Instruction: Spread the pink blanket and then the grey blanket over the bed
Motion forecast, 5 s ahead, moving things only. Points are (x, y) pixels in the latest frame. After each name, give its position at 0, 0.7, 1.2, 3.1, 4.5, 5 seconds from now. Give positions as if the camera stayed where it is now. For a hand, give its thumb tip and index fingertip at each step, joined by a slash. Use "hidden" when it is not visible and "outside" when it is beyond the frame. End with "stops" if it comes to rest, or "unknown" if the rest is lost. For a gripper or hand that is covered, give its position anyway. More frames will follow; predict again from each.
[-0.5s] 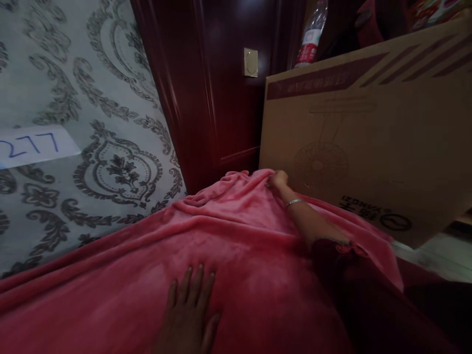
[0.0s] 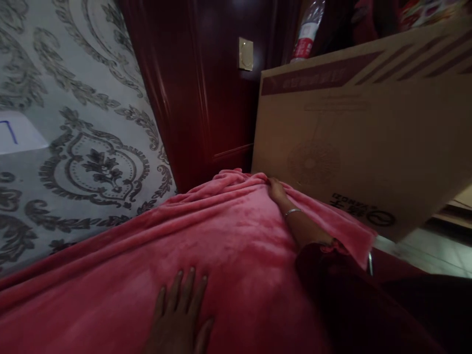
pink blanket: (221, 256) (216, 275) (213, 287) hidden hidden hidden
grey blanket: hidden outside outside outside (237, 210) outside
left hand: (203, 314)/(206, 277) (203, 305)/(203, 269) (204, 303)/(203, 268) outside unknown
right hand: (272, 187)/(267, 180) (341, 221)/(343, 223) (341, 213)/(343, 198) outside unknown

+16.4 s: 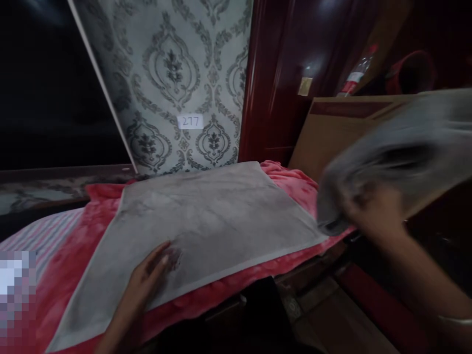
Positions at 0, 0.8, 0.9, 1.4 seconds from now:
left hand: (167, 255)/(170, 243) (183, 256)/(182, 245) (184, 257)/(183, 247) (189, 258)/(189, 253)

